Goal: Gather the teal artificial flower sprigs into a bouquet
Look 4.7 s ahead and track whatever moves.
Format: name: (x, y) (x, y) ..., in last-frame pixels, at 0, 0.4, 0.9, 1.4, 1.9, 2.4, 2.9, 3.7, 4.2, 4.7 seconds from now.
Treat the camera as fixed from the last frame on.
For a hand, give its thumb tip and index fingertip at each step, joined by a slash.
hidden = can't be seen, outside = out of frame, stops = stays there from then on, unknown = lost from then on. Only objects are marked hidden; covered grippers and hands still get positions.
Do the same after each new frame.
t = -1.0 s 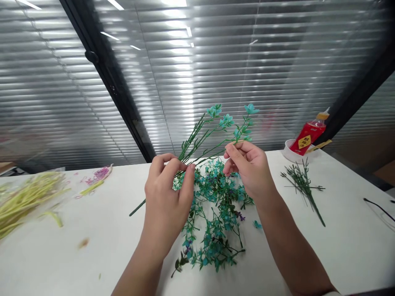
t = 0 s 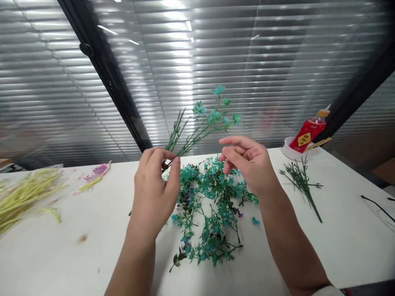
green branched stem with teal flowers: (179, 150) (178, 146) (178, 149) (179, 149) (181, 149) (183, 149) (184, 149) (187, 153) (191, 157) (192, 157)
teal flower sprig: hidden hidden hidden (214, 173) (219, 165) (224, 154) (225, 140) (284, 128) (249, 139) (247, 139)
left hand: (176, 160)/(176, 163) (164, 159)/(174, 150) (172, 160)/(175, 145) (173, 160)/(176, 147) (170, 162)/(176, 149) (172, 163)/(178, 149) (173, 163)/(178, 148) (173, 167)/(185, 154) (180, 167)/(195, 161) (181, 168)/(195, 163)
right hand: (222, 148)/(219, 144) (204, 179)/(202, 183) (218, 194)/(216, 195) (217, 178)/(217, 182) (227, 160)/(226, 165) (234, 149)/(230, 149) (241, 142)/(235, 138) (257, 126)/(256, 123) (227, 137)/(226, 135) (225, 139)/(225, 140)

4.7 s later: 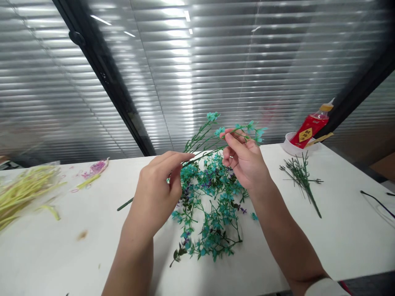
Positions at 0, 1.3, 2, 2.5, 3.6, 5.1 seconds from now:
green branched stem with teal flowers: (190, 153) (191, 155) (189, 156) (190, 152) (182, 144) (186, 145)
teal flower sprig: (248, 134) (245, 134) (243, 133) (250, 134) (229, 124) hidden
left hand: (179, 165)/(194, 159) (182, 167)/(194, 158) (184, 165)/(193, 160) (186, 163)/(192, 153) (174, 158)/(177, 145) (175, 163)/(183, 155)
right hand: (225, 134)/(225, 135) (223, 135)/(223, 136) (219, 137)/(220, 139) (223, 136)/(223, 138) (233, 183)/(233, 186) (244, 129)/(247, 132)

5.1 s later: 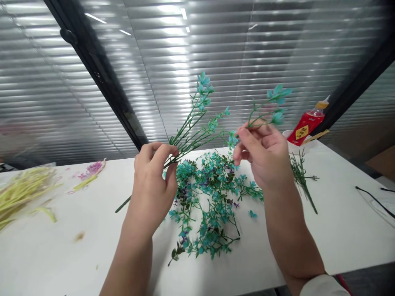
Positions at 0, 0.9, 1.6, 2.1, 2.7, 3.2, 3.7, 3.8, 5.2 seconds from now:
green branched stem with teal flowers: (181, 145) (186, 147) (184, 149) (184, 149) (183, 150) (188, 153) (191, 153) (191, 152) (143, 153)
teal flower sprig: (269, 109) (257, 128) (249, 129) (248, 130) (245, 131) (249, 129) (250, 131) (244, 135) (169, 123)
left hand: (170, 163)/(178, 155) (174, 165)/(183, 158) (184, 161)/(183, 160) (183, 162)/(183, 160) (182, 162)/(185, 157) (188, 165)/(190, 157) (190, 164)/(189, 161) (189, 163)/(186, 164) (132, 149)/(127, 140)
right hand: (239, 128)/(241, 131) (226, 137)/(234, 132) (221, 141)/(226, 140) (219, 143)/(225, 143) (216, 145)/(219, 140) (220, 144)/(217, 131) (219, 146)/(214, 136) (215, 148)/(209, 134) (180, 188)/(175, 186)

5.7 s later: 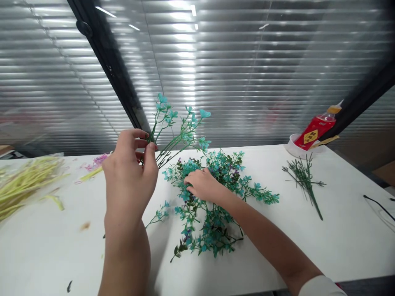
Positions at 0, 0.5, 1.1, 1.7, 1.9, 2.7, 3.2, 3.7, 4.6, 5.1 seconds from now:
green branched stem with teal flowers: (162, 148) (169, 151) (181, 159) (189, 171) (195, 179) (187, 180) (187, 181) (187, 181) (188, 181) (185, 182)
teal flower sprig: hidden (202, 169) (252, 171) (262, 149) (246, 159) (245, 163) (247, 162) (245, 162) (247, 162) (242, 162)
left hand: (154, 146)/(150, 138) (165, 147)/(161, 141) (180, 149)/(177, 149) (199, 165)/(203, 166) (203, 171)/(207, 173) (200, 172)/(208, 172) stops
right hand: (188, 187)/(187, 187) (201, 174)/(193, 176) (245, 179)/(232, 180) (244, 152)/(241, 147) (229, 161)/(222, 156) (225, 167)/(224, 167) (225, 164)/(226, 166) (225, 166)/(224, 166) (226, 163)/(225, 166) (223, 163)/(222, 165)

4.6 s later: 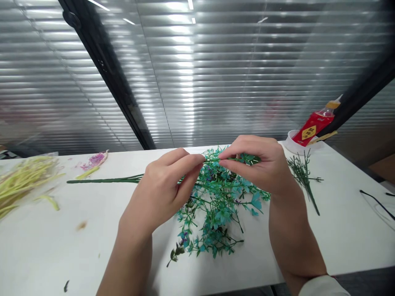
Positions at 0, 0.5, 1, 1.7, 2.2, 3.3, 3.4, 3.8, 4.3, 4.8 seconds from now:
green branched stem with teal flowers: (183, 179) (179, 181) (174, 181) (171, 178) (172, 171) (168, 150) (168, 150) (167, 148) (173, 152) (168, 173)
teal flower sprig: (243, 159) (239, 159) (237, 163) (235, 165) (215, 135) hidden hidden hidden hidden hidden
teal flower sprig: hidden hidden hidden hidden hidden (184, 168) (185, 168) (213, 151) (259, 136) (234, 158)
left hand: (196, 168)/(205, 166) (198, 169)/(205, 166) (199, 169)/(205, 169) (199, 168)/(205, 171) (171, 160)/(192, 149) (175, 155)/(174, 148) (174, 155)/(174, 149) (171, 155)/(173, 148) (174, 159)/(183, 148) (187, 165)/(199, 155)
right hand: (222, 161)/(221, 163) (219, 161)/(218, 163) (217, 161)/(219, 164) (217, 164)/(218, 169) (239, 137)/(231, 129) (189, 173)/(184, 172) (188, 173)/(186, 175) (205, 150)/(202, 151) (247, 130)/(236, 122) (218, 152)/(210, 150)

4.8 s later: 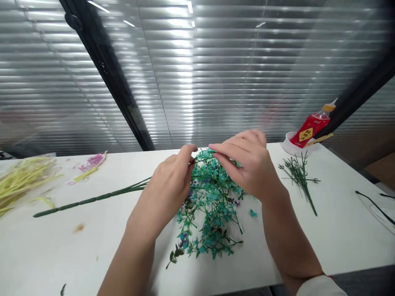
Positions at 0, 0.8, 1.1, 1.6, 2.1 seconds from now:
teal flower sprig: (233, 160) (227, 164) stops
left hand: (187, 166)/(199, 156) (194, 167)/(200, 167) stops
right hand: (217, 153)/(210, 152) (210, 160)/(209, 164) stops

